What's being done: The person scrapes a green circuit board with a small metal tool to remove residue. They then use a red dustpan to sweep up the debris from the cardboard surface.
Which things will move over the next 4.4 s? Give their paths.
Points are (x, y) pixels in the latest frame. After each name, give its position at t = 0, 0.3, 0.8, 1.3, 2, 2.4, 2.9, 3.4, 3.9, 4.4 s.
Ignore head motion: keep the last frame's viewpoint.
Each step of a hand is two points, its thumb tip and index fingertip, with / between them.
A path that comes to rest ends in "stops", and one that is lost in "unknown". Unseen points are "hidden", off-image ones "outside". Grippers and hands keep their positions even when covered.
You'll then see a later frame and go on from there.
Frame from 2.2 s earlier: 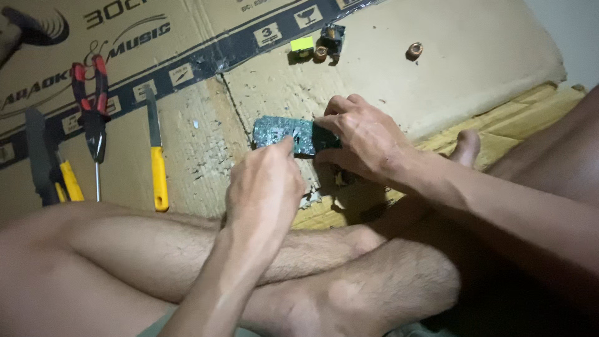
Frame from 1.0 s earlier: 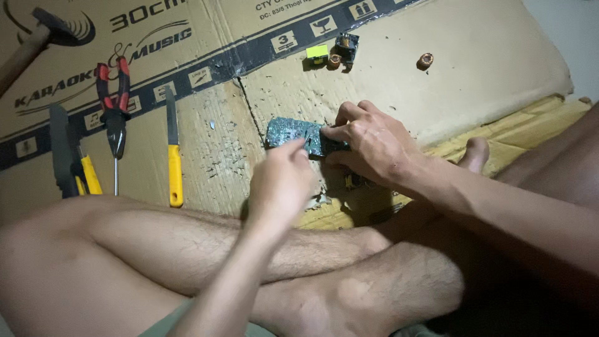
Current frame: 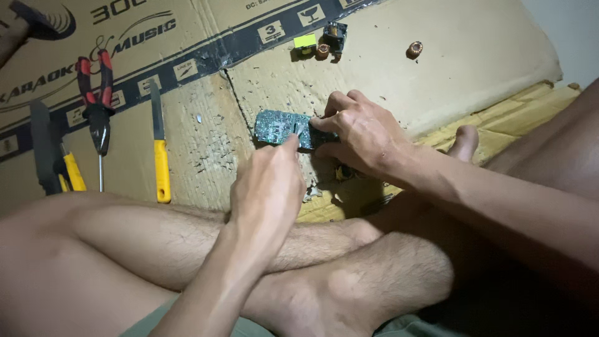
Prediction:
green circuit board: (304, 131) (304, 131) (302, 131) (314, 133) (316, 131) (316, 130) (314, 131) (310, 133) (307, 134) (305, 136)
small metal scraping tool: (295, 132) (297, 136) (288, 137) (290, 138) (291, 133) (294, 132) (279, 140) stops
left hand: (289, 169)/(297, 148) (291, 160)/(297, 144) (292, 164)/(303, 149) (279, 154)/(293, 143) (267, 155)/(282, 137) (282, 150)/(289, 138) (271, 154)/(274, 142) (268, 161)/(277, 144) (270, 158)/(278, 143) (260, 163)/(276, 146)
right hand: (319, 150)/(316, 137) (318, 153)/(322, 138) (338, 142)/(322, 130) (345, 132)/(319, 98) (342, 133)/(331, 97) (343, 129)/(333, 95) (333, 149)/(333, 97) (338, 125)/(323, 115) (321, 143)/(321, 88) (327, 143)/(323, 110)

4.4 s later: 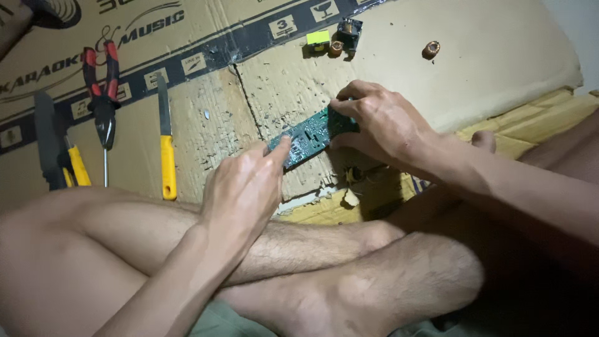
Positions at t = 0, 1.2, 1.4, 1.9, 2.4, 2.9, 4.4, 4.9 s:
left hand: (270, 162)/(285, 144) (288, 157)/(297, 146) (284, 147)/(293, 138) (287, 164)/(297, 145) (285, 168)/(298, 148) (291, 174)/(300, 151) (271, 168)/(278, 150) (270, 169)/(277, 149)
right hand: (337, 143)/(334, 108) (338, 142)/(335, 112) (335, 143)/(334, 113) (341, 137)/(340, 113) (342, 148)/(343, 113) (342, 144)/(343, 112) (360, 144)/(326, 133) (336, 145)/(326, 123)

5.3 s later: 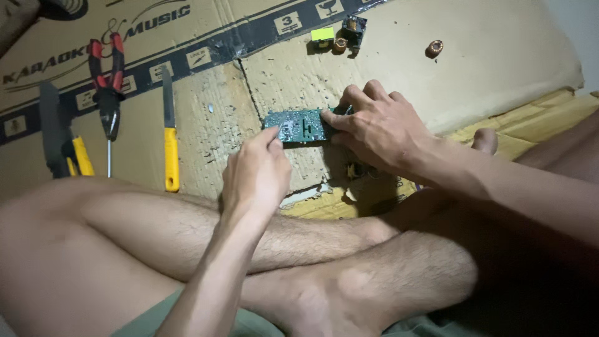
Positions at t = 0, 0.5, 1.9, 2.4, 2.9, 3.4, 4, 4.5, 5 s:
small metal scraping tool: (279, 130) (279, 130) (283, 115) (285, 116) (289, 128) (285, 124) (284, 131) (289, 121) (289, 128)
left hand: (275, 153)/(282, 138) (284, 158)/(287, 142) (280, 152)/(286, 142) (270, 146)/(278, 123) (282, 156)/(288, 139) (271, 153)/(281, 134) (277, 156)/(285, 138) (275, 159)/(283, 131) (280, 162)/(287, 150)

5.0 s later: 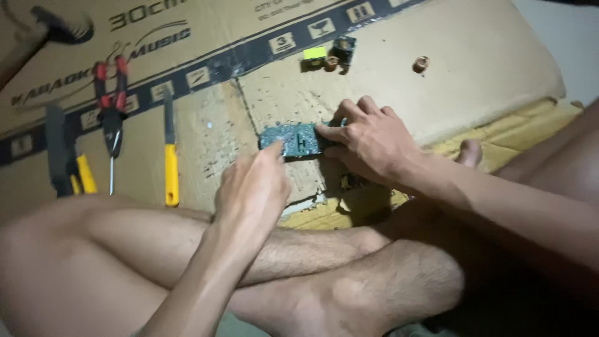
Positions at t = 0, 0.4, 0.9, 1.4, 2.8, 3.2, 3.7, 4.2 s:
green circuit board: (304, 139) (304, 140) (303, 140) (303, 139) (292, 142) (285, 140) (313, 141) (312, 141)
small metal scraping tool: (284, 143) (285, 144) (286, 142) (283, 142) (262, 159) (257, 146) (272, 168) (274, 169)
left hand: (276, 176)/(283, 165) (278, 169)/(289, 155) (290, 161)/(295, 150) (268, 172)/(272, 161) (250, 195)/(254, 169) (263, 180)/(251, 153) (264, 181)/(273, 175) (261, 192)/(275, 176)
right hand: (327, 154)/(321, 136) (330, 152)/(319, 136) (327, 151)/(322, 134) (325, 153)/(323, 135) (305, 162)/(304, 133) (293, 161)/(305, 138) (322, 163)/(319, 125) (326, 159)/(322, 130)

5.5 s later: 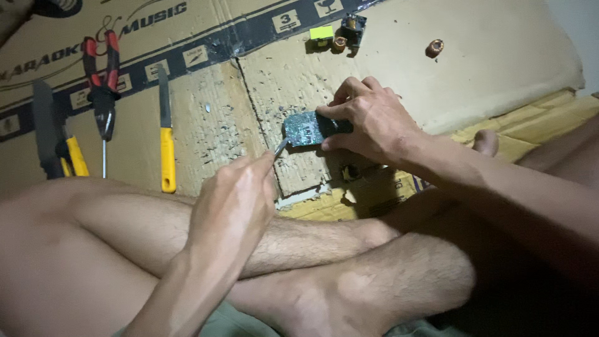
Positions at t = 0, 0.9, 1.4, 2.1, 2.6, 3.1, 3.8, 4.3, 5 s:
small metal scraping tool: (280, 149) (280, 148) (280, 160) (281, 158) (276, 147) (276, 136) (273, 143) (278, 143) (280, 144)
left hand: (265, 170)/(273, 156) (255, 179)/(264, 151) (262, 174)/(279, 164) (264, 171)/(280, 163) (269, 168)/(277, 158) (277, 172)/(276, 153) (276, 160)/(277, 144) (277, 161)/(280, 146) (282, 164)/(286, 145)
right hand: (329, 149)/(323, 117) (331, 145)/(324, 116) (330, 147)/(324, 116) (329, 144)/(324, 115) (320, 145)/(325, 116) stops

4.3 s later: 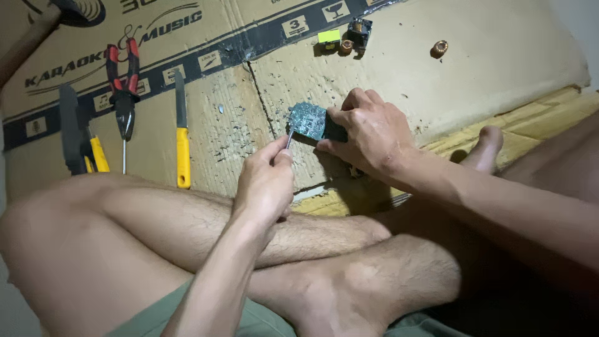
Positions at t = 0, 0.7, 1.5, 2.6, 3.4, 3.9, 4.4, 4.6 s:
small metal scraping tool: (288, 141) (290, 142) (292, 127) (291, 131) (292, 131) (298, 137) (296, 129) (295, 136)
left hand: (287, 158)/(289, 145) (292, 160)/(296, 144) (275, 158)/(293, 142) (280, 163)/(290, 144) (279, 166)/(292, 152) (293, 157)/(304, 141) (285, 165)/(297, 141) (286, 161)/(298, 146)

